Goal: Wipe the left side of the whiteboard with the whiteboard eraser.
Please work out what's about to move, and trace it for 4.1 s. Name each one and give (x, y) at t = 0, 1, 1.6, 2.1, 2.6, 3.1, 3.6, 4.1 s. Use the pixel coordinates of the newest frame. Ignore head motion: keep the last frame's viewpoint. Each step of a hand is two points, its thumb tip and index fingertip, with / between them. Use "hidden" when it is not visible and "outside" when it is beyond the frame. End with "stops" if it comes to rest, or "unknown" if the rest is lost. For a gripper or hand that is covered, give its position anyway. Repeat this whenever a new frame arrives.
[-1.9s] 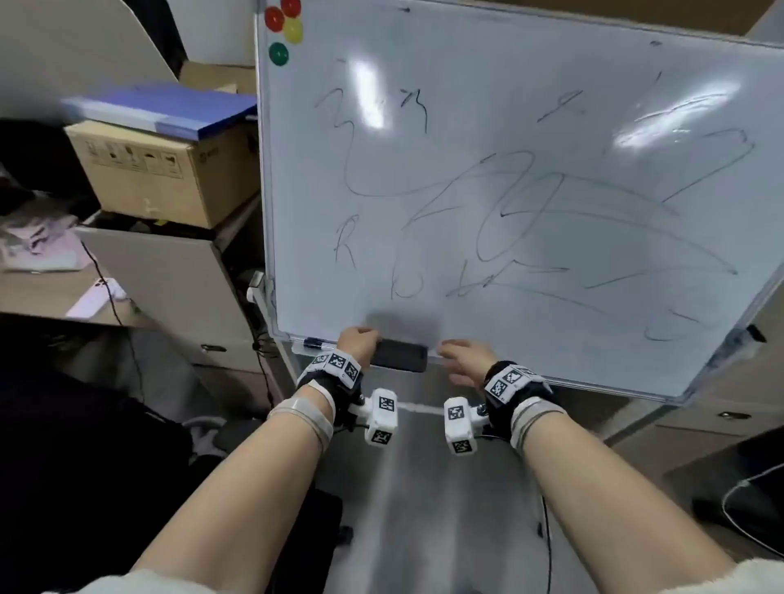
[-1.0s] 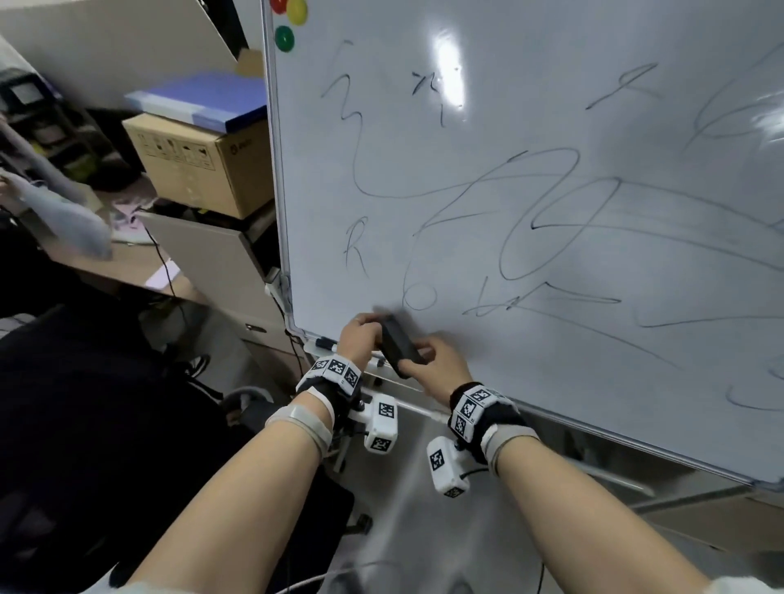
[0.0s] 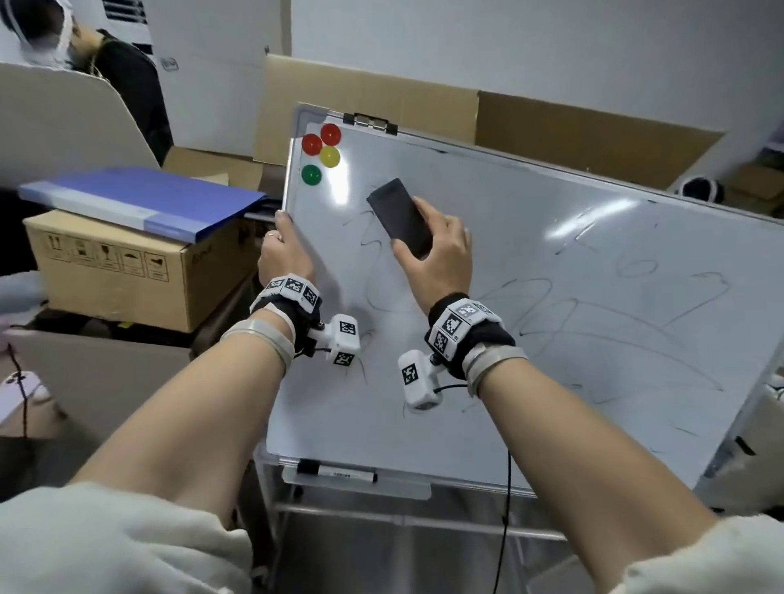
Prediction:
dark gray whiteboard eraser: (401, 219) (387, 190) (402, 240) (412, 239) (355, 322) (347, 325) (375, 319) (357, 404)
left hand: (278, 212)/(297, 243) (279, 221)/(296, 253) (281, 221)/(291, 254) (278, 220)/(285, 250) (268, 282)/(283, 303) (269, 308)/(287, 336) (271, 308)/(288, 332) (269, 311)/(284, 328)
right hand: (398, 241)/(420, 203) (387, 217)/(405, 174) (398, 263)/(417, 225) (411, 263)/(428, 225) (364, 345)/(362, 308) (360, 349)/(357, 312) (384, 343)/(386, 311) (375, 422)/(360, 394)

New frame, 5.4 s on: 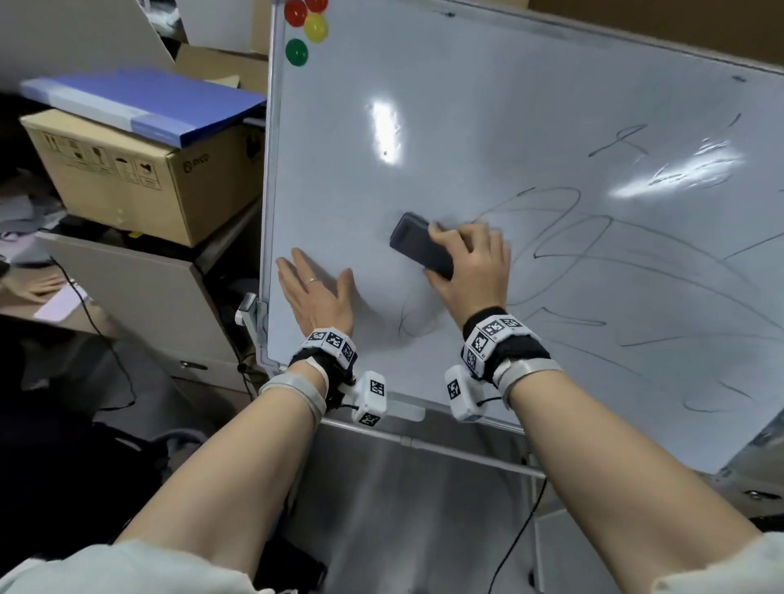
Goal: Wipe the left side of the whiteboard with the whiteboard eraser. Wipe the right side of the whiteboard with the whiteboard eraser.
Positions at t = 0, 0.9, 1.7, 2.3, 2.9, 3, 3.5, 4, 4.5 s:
dark gray whiteboard eraser: (424, 245) (412, 330) (510, 219) (510, 195) (534, 193) (587, 154) (600, 138) outside (640, 138)
left hand: (347, 270)/(292, 253) (353, 289)/(313, 268) (425, 254)/(373, 230) (438, 223)/(382, 192) (469, 192)/(419, 158) (485, 185)/(428, 149) (513, 159)/(453, 137) (543, 150)/(464, 143) (532, 153)/(457, 142)
right hand: (431, 271)/(437, 232) (432, 344)/(418, 319) (513, 248)/(528, 210) (512, 226)/(530, 183) (538, 223)/(556, 179) (579, 189)/(611, 144) (594, 171)/(628, 125) (748, 150)/outside (626, 167)/(667, 132)

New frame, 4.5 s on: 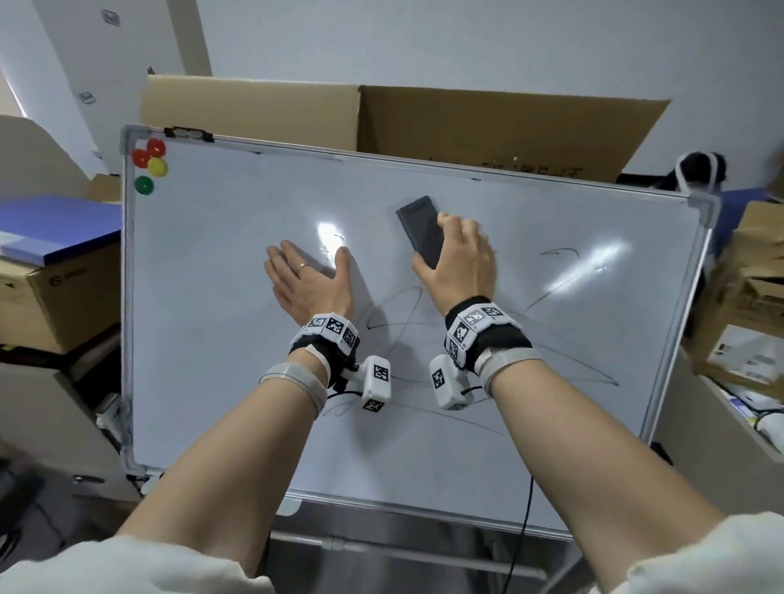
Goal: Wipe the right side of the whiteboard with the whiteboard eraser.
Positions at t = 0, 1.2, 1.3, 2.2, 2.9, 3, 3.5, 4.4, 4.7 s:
dark gray whiteboard eraser: (423, 231) (514, 204) (475, 216) (510, 256) (575, 260) (579, 259) (589, 262) (570, 328) (578, 309)
left hand: (340, 250)/(280, 245) (388, 245)/(338, 223) (387, 249)/(338, 224) (422, 258)/(374, 232) (515, 211)/(475, 170) (523, 200)/(494, 162) (556, 215)/(503, 183) (565, 229)/(518, 187) (558, 231)/(522, 188)
right hand: (418, 255)/(443, 226) (498, 223)/(531, 199) (475, 241)/(498, 203) (511, 281)/(526, 243) (570, 283)/(594, 248) (574, 282)/(600, 249) (575, 283)/(610, 259) (574, 355)/(591, 318) (576, 334)/(601, 299)

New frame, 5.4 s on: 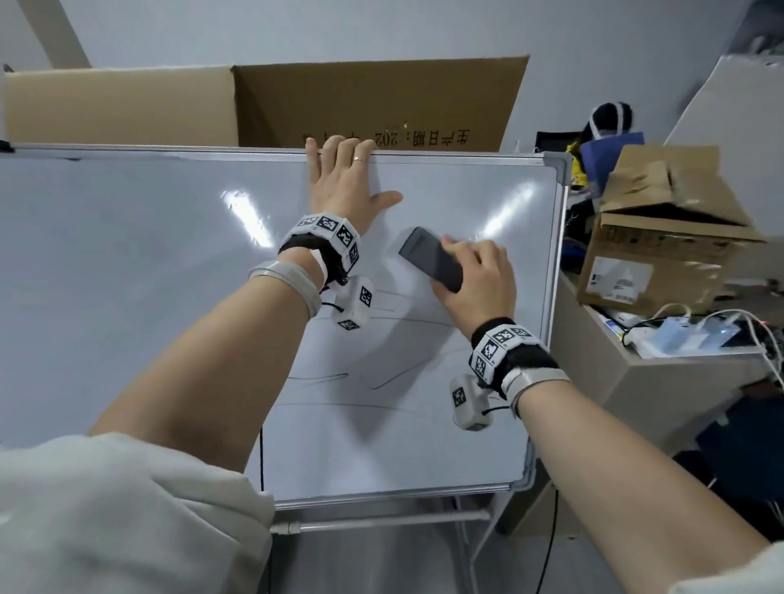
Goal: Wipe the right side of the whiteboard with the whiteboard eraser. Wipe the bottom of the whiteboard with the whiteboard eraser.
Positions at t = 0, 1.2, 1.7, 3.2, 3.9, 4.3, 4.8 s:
dark gray whiteboard eraser: (432, 258) (245, 303) (256, 312) (240, 347) (258, 363) (256, 335) (234, 367)
left hand: (400, 192)/(371, 148) (203, 207)/(146, 148) (205, 212)/(143, 147) (147, 413)/(107, 391) (214, 441)/(159, 466) (224, 434)/(150, 453) (223, 434)/(148, 444)
right hand: (436, 284)/(447, 248) (246, 330)/(257, 293) (250, 338)/(276, 314) (244, 375)/(263, 344) (263, 390)/(276, 361) (263, 357)/(275, 331) (250, 391)/(248, 358)

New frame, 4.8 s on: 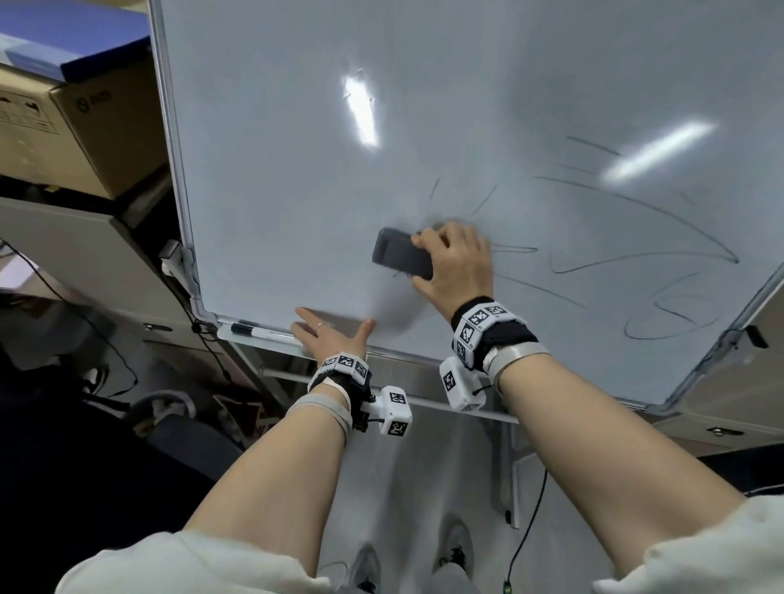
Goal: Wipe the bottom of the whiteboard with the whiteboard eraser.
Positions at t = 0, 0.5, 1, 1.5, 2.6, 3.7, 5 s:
dark gray whiteboard eraser: (405, 254) (407, 255) (396, 264) (412, 241) (472, 223) (504, 275) (572, 322)
left hand: (371, 320)/(296, 313) (371, 319)/(297, 312) (369, 321)/(295, 314) (383, 310)/(298, 312) (413, 307)/(330, 313) (411, 308)/(359, 325) (501, 331)/(447, 351)
right hand: (418, 284)/(424, 246) (418, 286)/(424, 249) (412, 293)/(411, 257) (426, 276)/(428, 237) (483, 253)/(497, 215) (517, 304)/(521, 267) (585, 343)/(589, 308)

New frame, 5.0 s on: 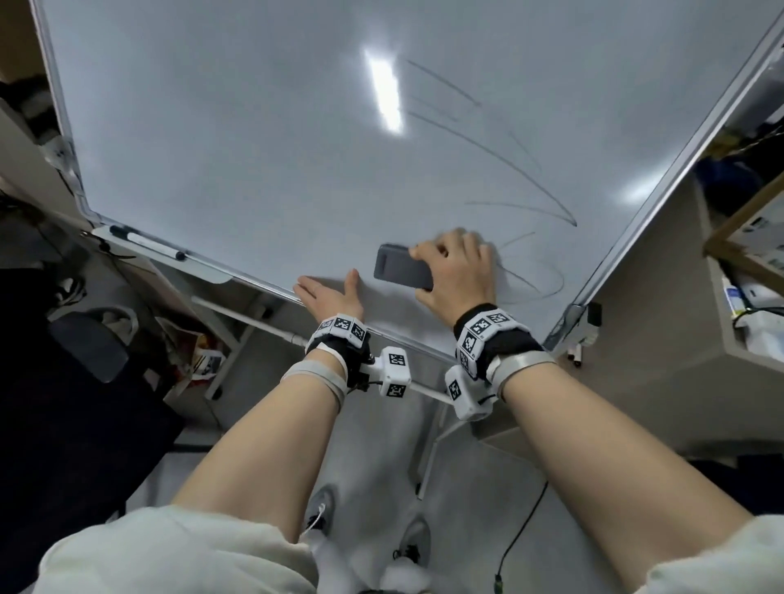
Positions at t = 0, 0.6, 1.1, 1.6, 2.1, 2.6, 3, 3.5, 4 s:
dark gray whiteboard eraser: (405, 267) (470, 261) (526, 234) (489, 317) (550, 254) (558, 232) (527, 164) (397, 151) (572, 207)
left hand: (350, 271)/(300, 284) (401, 290)/(347, 296) (401, 289)/(344, 297) (415, 293)/(352, 299) (420, 292)/(354, 297) (419, 276)/(345, 277) (357, 231)/(292, 238) (294, 198)/(239, 207) (342, 211)/(290, 232)
right hand: (417, 292)/(423, 255) (482, 291)/(495, 253) (533, 271)/(553, 234) (497, 348)/(514, 308) (557, 285)/(580, 255) (547, 273)/(579, 246) (496, 187)/(549, 182) (379, 183)/(419, 162) (540, 217)/(592, 232)

